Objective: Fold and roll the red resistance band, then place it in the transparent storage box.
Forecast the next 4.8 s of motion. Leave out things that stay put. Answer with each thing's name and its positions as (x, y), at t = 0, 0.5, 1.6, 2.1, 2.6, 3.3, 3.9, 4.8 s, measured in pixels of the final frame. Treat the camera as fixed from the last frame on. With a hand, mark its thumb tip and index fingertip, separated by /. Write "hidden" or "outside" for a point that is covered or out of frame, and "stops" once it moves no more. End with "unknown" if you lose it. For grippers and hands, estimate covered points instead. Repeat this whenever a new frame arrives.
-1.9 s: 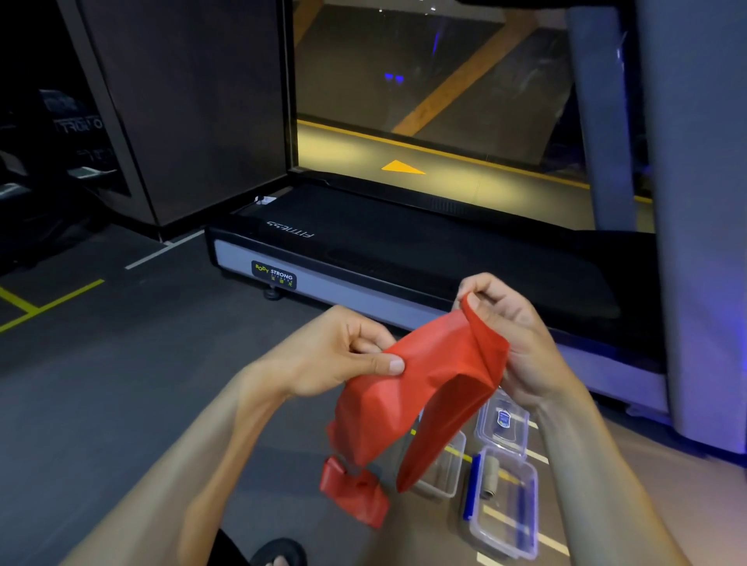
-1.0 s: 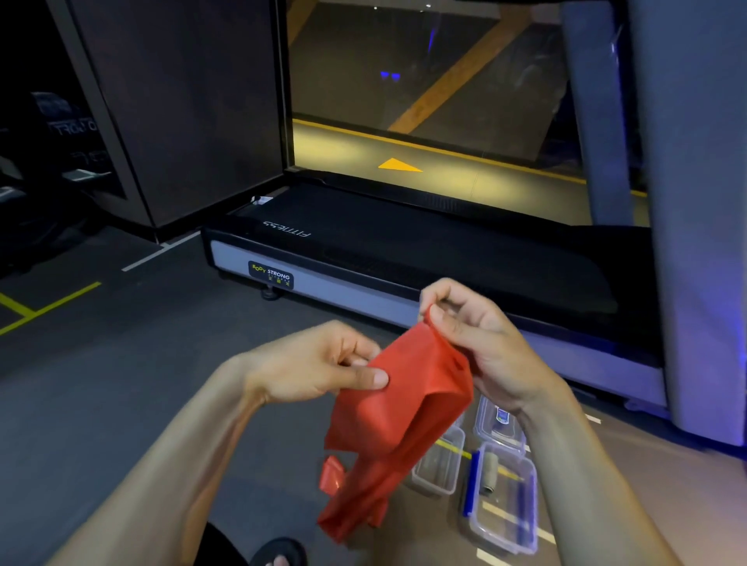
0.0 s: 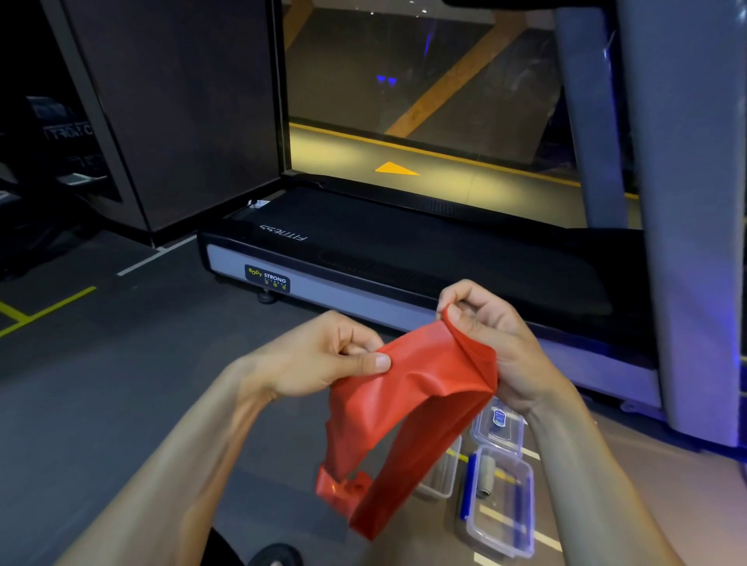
red resistance band: (420, 383) (426, 382) (394, 420) (413, 383) (409, 385) (396, 407) (414, 392) (407, 392)
left hand: (390, 364)/(379, 381) (390, 358)/(382, 369) (383, 390)/(377, 393) (391, 374)/(377, 380) (385, 363)/(379, 377) (386, 344)/(383, 370) (393, 372)/(386, 370) (393, 358)/(397, 352)
right hand: (443, 310)/(439, 312) (446, 313)/(445, 314) (388, 354)/(389, 358) (424, 318)/(425, 322) (430, 317)/(431, 321) (403, 324)/(404, 330) (428, 314)/(426, 318) (425, 309)/(424, 312)

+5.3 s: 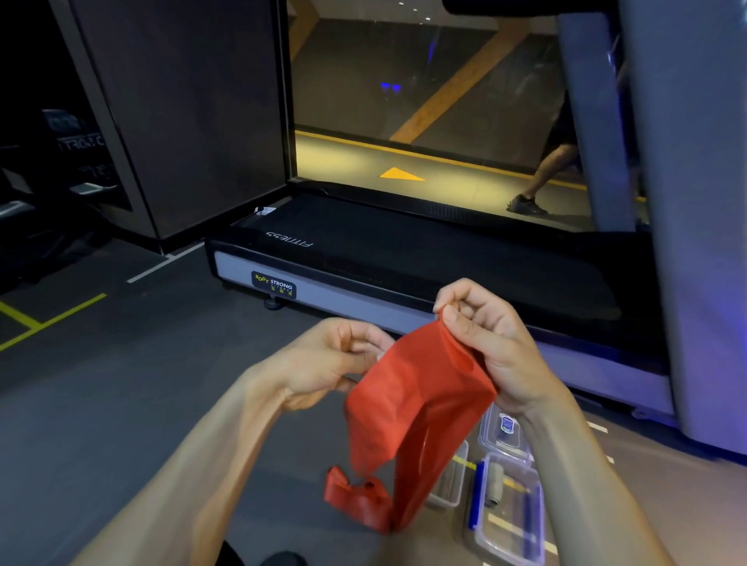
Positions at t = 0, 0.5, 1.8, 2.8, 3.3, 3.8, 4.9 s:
red resistance band: (420, 397) (425, 399) (442, 376) (444, 385) (441, 391) (451, 385) (388, 417)
left hand: (389, 366)/(397, 358) (403, 364)/(411, 358) (371, 382)/(383, 362) (412, 348)/(413, 361) (402, 372)/(410, 369) (406, 371)/(410, 359) (395, 355)/(395, 365)
right hand: (439, 310)/(438, 313) (438, 307)/(437, 309) (455, 289)/(452, 290) (456, 296)/(452, 299) (455, 310)/(449, 313) (452, 317)/(444, 317) (394, 329)/(392, 335)

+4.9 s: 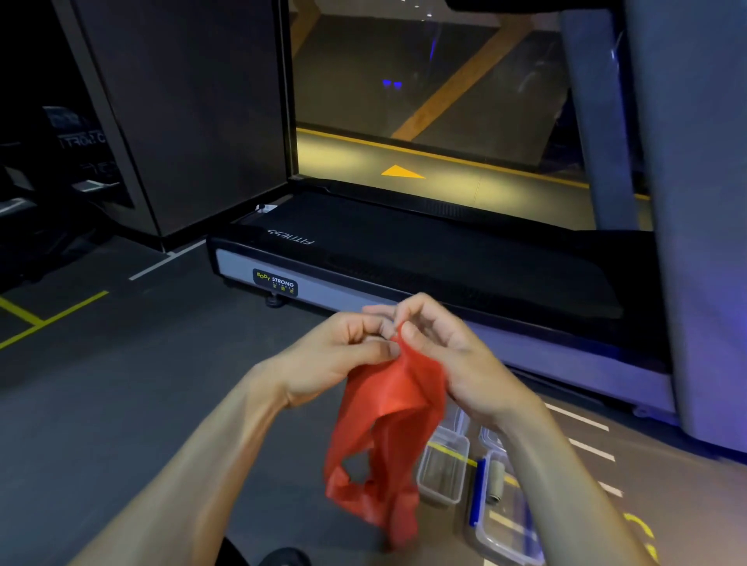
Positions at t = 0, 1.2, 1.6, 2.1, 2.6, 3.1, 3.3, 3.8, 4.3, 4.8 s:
red resistance band: (391, 414) (420, 406) (428, 400) (432, 393) (383, 420) (409, 419) (413, 422) (394, 424) (413, 431) (386, 414)
left hand: (398, 353)/(398, 362) (407, 372)/(401, 381) (411, 373)/(400, 377) (395, 374)/(395, 379) (396, 360)/(386, 366) (394, 385)/(389, 392) (396, 383)/(387, 388) (391, 368)/(385, 382) (377, 349)/(374, 345) (392, 328)/(385, 278)
right hand: (397, 326)/(395, 333) (440, 306)/(436, 310) (445, 301)/(444, 307) (449, 302)/(448, 306) (397, 341)/(395, 346) (423, 326)/(424, 332) (428, 323)/(427, 328) (395, 345)/(394, 351) (413, 338)/(414, 344) (398, 328)/(399, 337)

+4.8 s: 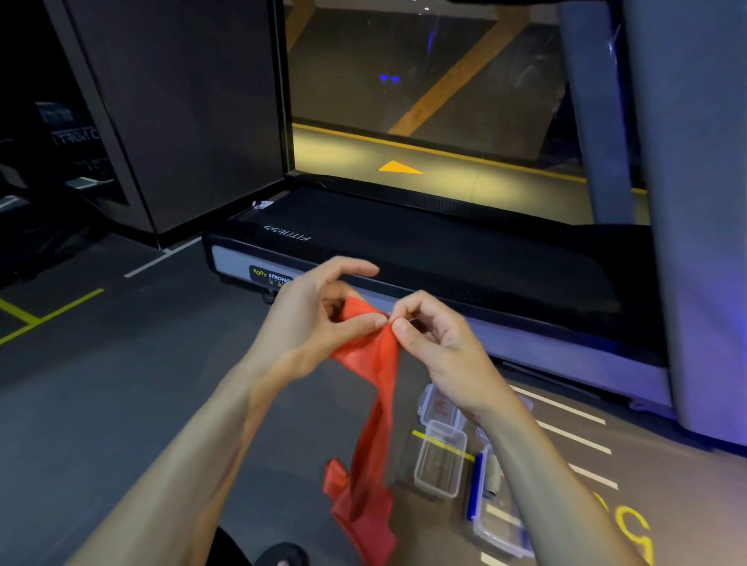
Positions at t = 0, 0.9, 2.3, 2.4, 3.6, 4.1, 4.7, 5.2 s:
red resistance band: (381, 408) (386, 401) (391, 412) (392, 411) (384, 392) (384, 373) outside hidden
left hand: (386, 322)/(379, 272) (380, 304)/(381, 283) (397, 320)/(408, 283) (397, 319)/(408, 283) (392, 307)/(400, 287) (382, 276)/(399, 231) unknown
right hand: (393, 322)/(393, 331) (394, 315)/(394, 324) (400, 318)/(397, 315) (400, 316)/(399, 314) (400, 309)/(398, 303) (416, 251)/(425, 232) unknown

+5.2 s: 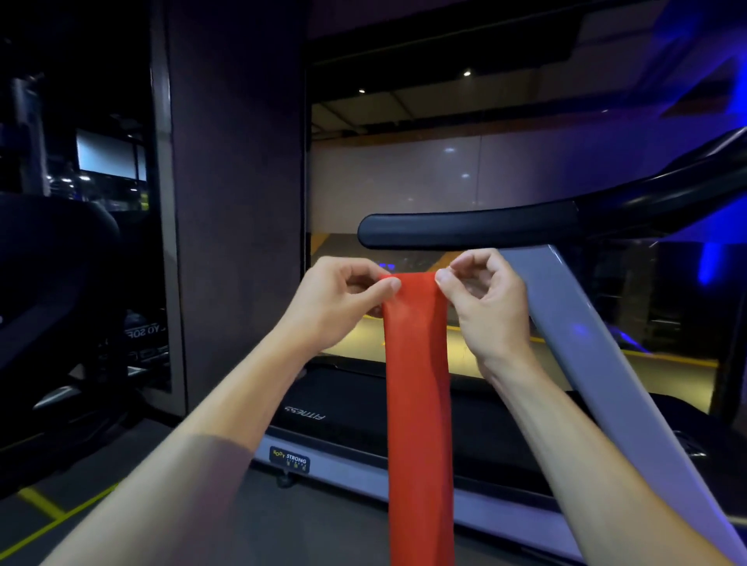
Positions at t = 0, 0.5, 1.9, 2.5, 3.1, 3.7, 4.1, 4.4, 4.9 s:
red resistance band: (419, 408) (404, 366) (421, 345) (416, 346) (395, 343) (379, 347) stops
left hand: (394, 283)/(394, 291) (393, 237)/(391, 233) (411, 209)/(407, 211) (416, 271)/(411, 268) (381, 292)/(380, 280) (373, 321)/(364, 327) (375, 325)/(371, 324) (373, 331)/(371, 328) (369, 336)/(355, 325)
right hand: (441, 271)/(454, 269) (436, 235)/(428, 225) (428, 217)/(437, 210) (422, 198)/(430, 194) (403, 192)/(410, 188) (387, 195)/(396, 188) (384, 196)/(392, 190) (393, 195)/(402, 189) (389, 198)/(397, 191)

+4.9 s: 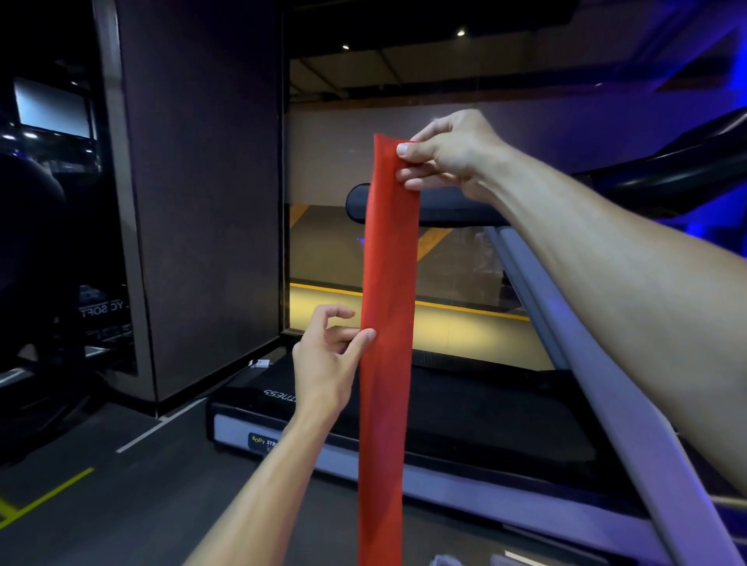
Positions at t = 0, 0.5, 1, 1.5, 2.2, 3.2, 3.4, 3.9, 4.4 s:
red resistance band: (388, 348) (392, 354) (391, 352) (396, 358) (373, 424) (380, 420) (383, 423) (391, 429) (417, 415)
left hand: (371, 332)/(354, 318) (380, 345)/(371, 340) (378, 340)/(367, 340) (379, 342)/(370, 340) (373, 326)/(360, 319) (377, 320)/(368, 308) (375, 324)/(366, 313) (381, 332)/(380, 320) (371, 370)/(384, 362)
right hand: (400, 157)/(410, 149) (410, 155)/(420, 150) (415, 161)/(425, 156) (417, 166)/(426, 161) (390, 422)/(398, 413) (396, 355)/(406, 357) (398, 358)/(405, 361) (396, 335)/(406, 340) (407, 306)/(415, 310)

